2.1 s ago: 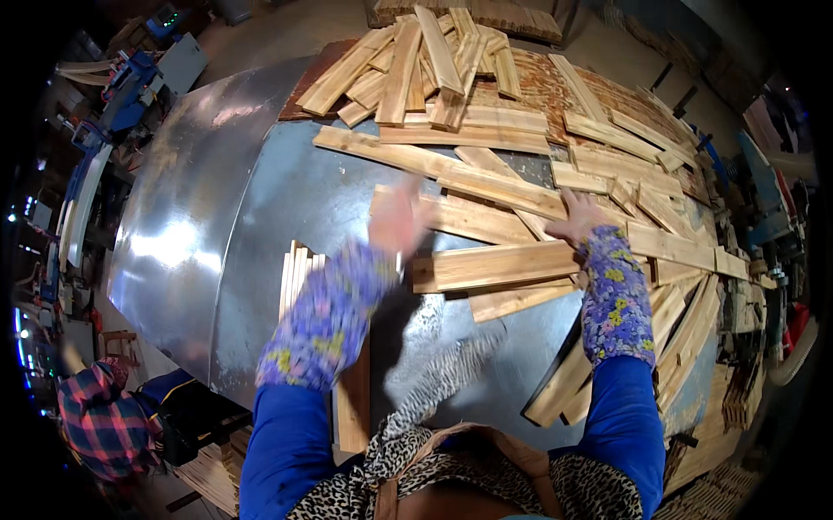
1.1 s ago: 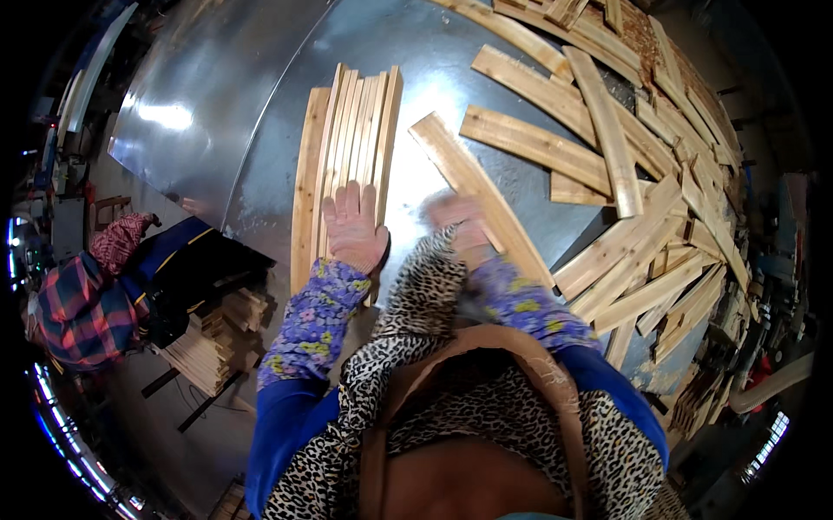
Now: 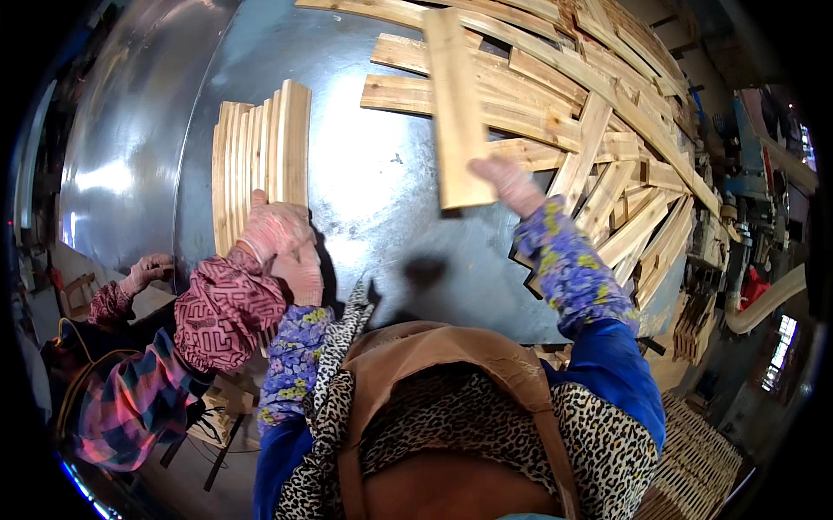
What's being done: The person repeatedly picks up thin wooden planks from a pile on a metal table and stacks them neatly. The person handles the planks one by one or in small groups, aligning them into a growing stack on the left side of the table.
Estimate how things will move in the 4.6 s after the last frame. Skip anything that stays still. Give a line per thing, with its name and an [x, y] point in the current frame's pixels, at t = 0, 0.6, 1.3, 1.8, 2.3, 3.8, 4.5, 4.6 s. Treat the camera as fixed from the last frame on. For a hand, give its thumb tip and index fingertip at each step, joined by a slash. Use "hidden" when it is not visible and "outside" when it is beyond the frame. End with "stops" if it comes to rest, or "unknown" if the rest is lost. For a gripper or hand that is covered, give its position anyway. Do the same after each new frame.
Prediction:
bundle of wooden planks: [263, 188] [148, 198] [148, 198] [148, 198] [148, 198] hidden hidden hidden
thin wooden plank: [458, 110] [388, 77] [377, 176] [363, 182] [343, 220] hidden hidden hidden
thin wooden plank: [469, 107] [445, 181] [389, 199] [379, 181] [355, 212] hidden hidden hidden
thin wooden plank: hidden [491, 83] [456, 170] [395, 164] [366, 210] hidden hidden hidden
thin wooden plank: hidden hidden [493, 45] [400, 48] [420, 147] [357, 210] hidden hidden
stack of wooden planks: hidden hidden [383, 191] [378, 177] [354, 209] [350, 203] [353, 196] [356, 195]
thin wooden plank: hidden hidden hidden hidden hidden [330, 202] [240, 217] [248, 179]
left hand: [301, 224]/[301, 225] [388, 186]/[349, 150] [361, 238]/[385, 223] [359, 223]/[383, 222] [328, 245]/[366, 240] [346, 252]/[335, 240] [268, 190]/[280, 183] [279, 174]/[288, 173]
right hand: [470, 160]/[474, 160] [443, 171]/[450, 175] [462, 200]/[448, 184] [435, 100]/[454, 65] [439, 219]/[461, 179] [348, 232]/[374, 187] [358, 226]/[378, 188] [360, 224]/[377, 189]

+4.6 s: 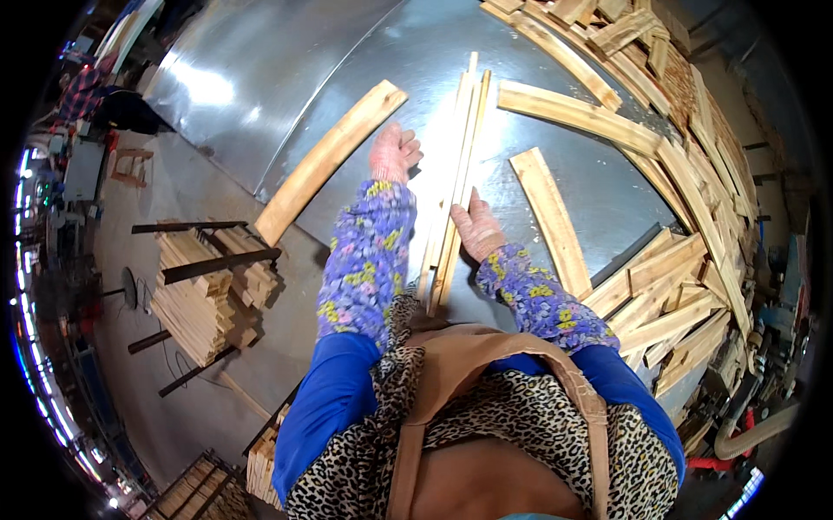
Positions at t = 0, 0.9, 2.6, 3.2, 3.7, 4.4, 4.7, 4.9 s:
stack of wooden planks: [457, 182] [447, 159] [455, 137] [462, 144] [435, 172] [444, 154] [452, 143] [450, 141]
thin wooden plank: [552, 221] [552, 221] [552, 221] [552, 221] [540, 202] [450, 192] hidden hidden
thin wooden plank: [579, 114] [550, 94] [499, 143] hidden hidden hidden hidden hidden
thin wooden plank: hidden hidden [554, 198] [554, 198] [554, 198] [559, 191] [466, 172] hidden
left hand: [401, 129]/[408, 133] [340, 180]/[320, 154] [448, 211]/[425, 161] [468, 204]/[431, 160] [432, 173]/[435, 153] [454, 211]/[423, 160] [448, 206]/[430, 153] [443, 208]/[426, 155]
right hand: [451, 209]/[474, 188] [570, 114]/[562, 80] [623, 202]/[625, 206] [472, 234]/[491, 218] [530, 199]/[554, 182] [565, 211]/[574, 208] [468, 207]/[485, 181] [538, 239]/[565, 220]

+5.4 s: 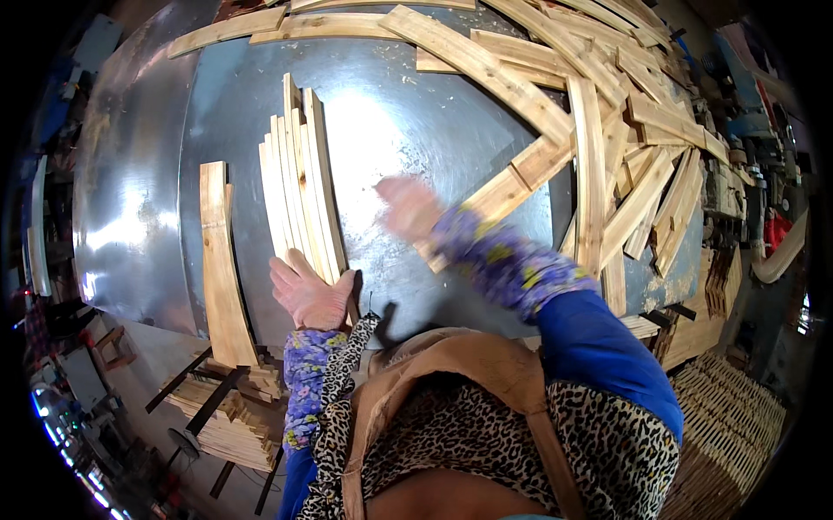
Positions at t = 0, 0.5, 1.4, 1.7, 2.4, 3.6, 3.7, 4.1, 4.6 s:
stack of wooden planks: [301, 201] [300, 208] [307, 198] [312, 202] [317, 212] [227, 315] stops
thin wooden plank: [482, 71] [356, 211] [331, 212] hidden hidden hidden hidden hidden hidden
thin wooden plank: [590, 175] [590, 175] [357, 221] [360, 206] hidden hidden hidden hidden hidden
thin wooden plank: hidden [550, 61] [550, 61] [546, 40] [392, 215] [435, 336] [435, 336] [435, 336] [255, 357]
thin wooden plank: hidden hidden hidden hidden [484, 205] [415, 255] [432, 220] [455, 310] [453, 344]
thin wooden plank: hidden hidden hidden hidden hidden [556, 258] [556, 258] [520, 256] [415, 280]
left hand: [343, 276]/[287, 251] [343, 270]/[286, 249] [352, 264]/[292, 243] [358, 270]/[296, 245] [356, 259]/[299, 242] [410, 251]/[375, 215] [443, 240]/[399, 206] [468, 293]/[448, 280] [309, 343]/[293, 326]
right hand: [374, 203]/[377, 177] [369, 271]/[376, 253] [334, 202]/[360, 197] [530, 92]/[540, 70] [411, 290]/[404, 278] [570, 370]/[566, 366] [551, 372]/[547, 367] [524, 285]/[552, 250] [449, 287]/[466, 249]

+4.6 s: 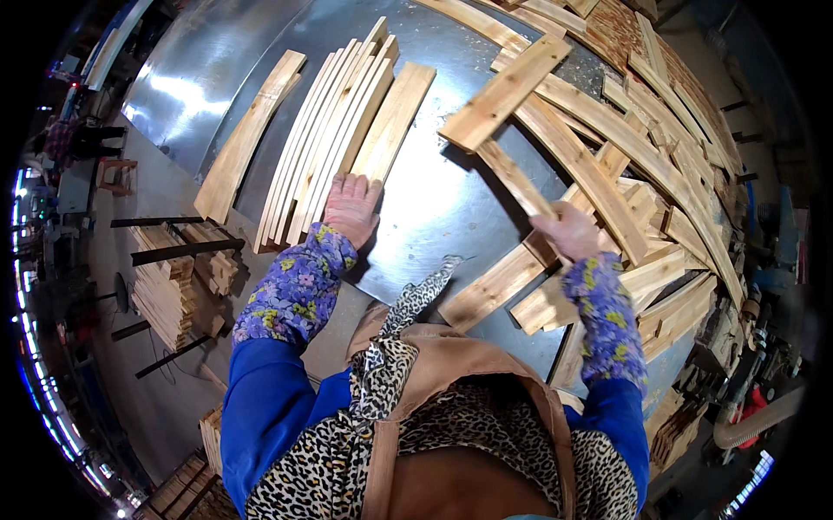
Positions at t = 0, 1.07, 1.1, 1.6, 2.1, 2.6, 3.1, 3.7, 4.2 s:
stack of wooden planks: [325, 136] [325, 136] [325, 136] [325, 136] [286, 119] [287, 113] [280, 120] [281, 129] [281, 129]
thin wooden plank: [387, 136] [317, 75] [320, 74] hidden hidden hidden hidden hidden hidden
thin wooden plank: hidden [414, 124] [389, 127] [363, 135] hidden hidden hidden hidden hidden
thin wooden plank: hidden [446, 40] [446, 40] [382, 20] [326, 109] [324, 113] hidden hidden hidden
thin wooden plank: hidden [523, 133] [523, 133] [523, 133] [523, 133] [442, 127] [320, 116] [324, 130] [324, 130]
thin wooden plank: hidden [506, 110] [506, 110] [506, 110] [506, 110] [506, 110] [509, 94] [443, 121] [358, 118]
thin wooden plank: hidden hidden hidden hidden hidden [607, 131] [607, 131] [598, 125] [455, 148]
left hand: [373, 210]/[374, 184] [369, 220]/[354, 179] [369, 220]/[354, 179] [332, 212]/[319, 173] [313, 187]/[281, 156] [310, 186]/[287, 150] [288, 194]/[270, 157] [394, 172]/[401, 181] [360, 177]/[349, 169]
right hand: [535, 221]/[552, 210] [407, 188]/[418, 186] [400, 188]/[409, 183] [466, 52]/[467, 44] [324, 214]/[331, 203] [419, 141]/[435, 142] [529, 179]/[560, 159] [585, 122]/[572, 131] [434, 179]/[464, 180]

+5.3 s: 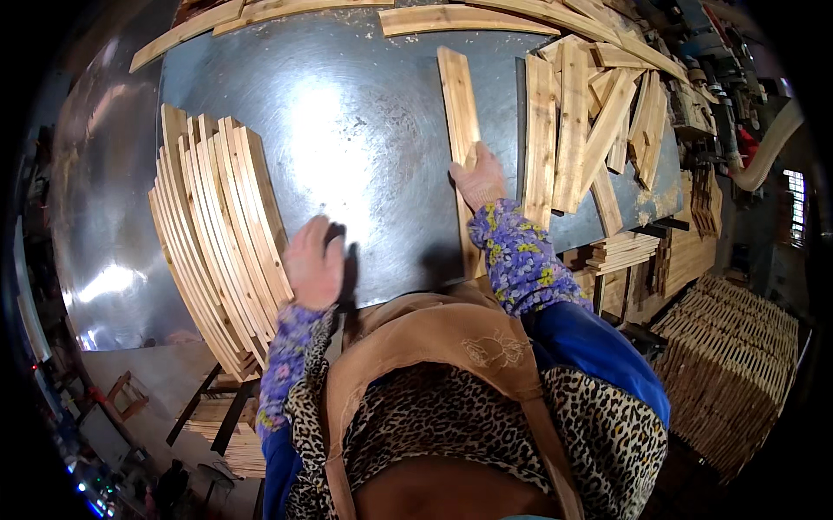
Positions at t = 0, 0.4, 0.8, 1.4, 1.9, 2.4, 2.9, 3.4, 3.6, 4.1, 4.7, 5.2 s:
stack of wooden planks: [219, 240] [219, 240] [219, 240] [237, 224] [254, 212] [254, 212] [244, 234] [243, 218] stops
thin wooden plank: [463, 156] [390, 165] [278, 192] hidden hidden hidden hidden hidden hidden hidden hidden hidden
thin wooden plank: [538, 140] [541, 136] [505, 150] [289, 184] hidden hidden hidden hidden hidden hidden hidden hidden
thin wooden plank: [570, 127] [570, 127] [570, 127] [573, 114] [439, 166] [287, 186] hidden hidden hidden hidden hidden hidden
thin wooden plank: [603, 130] [603, 130] [603, 130] [603, 130] [603, 126] [492, 138] [300, 183] hidden hidden hidden hidden hidden
thin wooden plank: hidden hidden hidden [581, 37] [581, 37] [581, 37] [380, 62] [303, 157] [304, 149] hidden hidden hidden
pair of wooden planks: hidden hidden hidden hidden hidden hidden outside outside outside [316, 34] [321, 54] [348, 138]
left hand: [339, 236]/[324, 222] [380, 220]/[369, 219] [337, 240]/[301, 222] [325, 251]/[300, 233] [415, 206]/[399, 206] [419, 203]/[388, 179] [331, 264]/[301, 248] [340, 246]/[309, 226] [359, 209]/[330, 187] [372, 65]/[366, 57] [361, 78]/[366, 81] [363, 183]/[351, 176]
right hand: [445, 168]/[468, 150] [520, 155]/[550, 139] [517, 144]/[509, 137] [553, 149]/[570, 137] [577, 147]/[595, 151] [487, 196]/[477, 180] [431, 95]/[423, 61] [403, 58]/[393, 36] [446, 16]/outside [302, 24]/[300, 10] [356, 63]/[359, 45] [356, 161]/[352, 171]

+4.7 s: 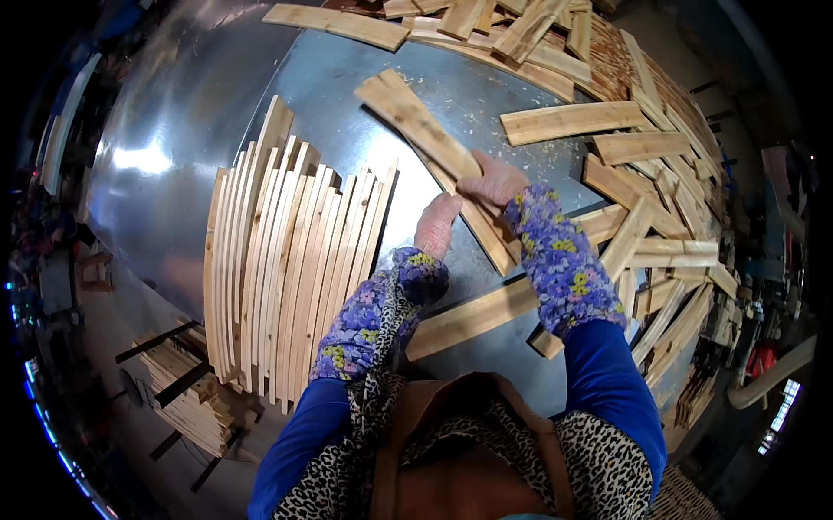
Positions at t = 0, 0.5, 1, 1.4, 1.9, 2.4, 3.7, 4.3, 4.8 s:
stack of wooden planks: [289, 266] [289, 266] [289, 266] [289, 266] [289, 266] [289, 266] [289, 266] [289, 266] [308, 272]
pair of wooden planks: [436, 156] [416, 259] [376, 273] hidden hidden hidden hidden hidden hidden
thin wooden plank: [475, 318] [475, 318] [508, 320] [553, 269] [556, 236] [492, 250] [432, 182] [406, 236] [389, 232]
thin wooden plank: [618, 253] [618, 253] [601, 292] [642, 317] [626, 272] [569, 246] [373, 243] [373, 243] hidden
thin wooden plank: hidden hidden hidden hidden hidden hidden [519, 207] [517, 230] [403, 231]
thin wooden plank: hidden hidden hidden hidden hidden hidden [502, 144] [502, 144] [484, 141]
left hand: [458, 202]/[460, 200] [407, 307]/[400, 290] [459, 366]/[463, 342] [486, 336]/[491, 307] [493, 314]/[494, 265] [448, 354]/[433, 307] [437, 278]/[402, 235] [421, 327]/[398, 296] [399, 338]/[393, 305]
right hand: [461, 183]/[473, 157] [411, 273]/[404, 274] [554, 309]/[580, 305] [585, 359]/[617, 350] [577, 307]/[611, 294] [544, 266]/[531, 258] [499, 233]/[488, 190] [507, 220]/[501, 222] [498, 155]/[488, 119]

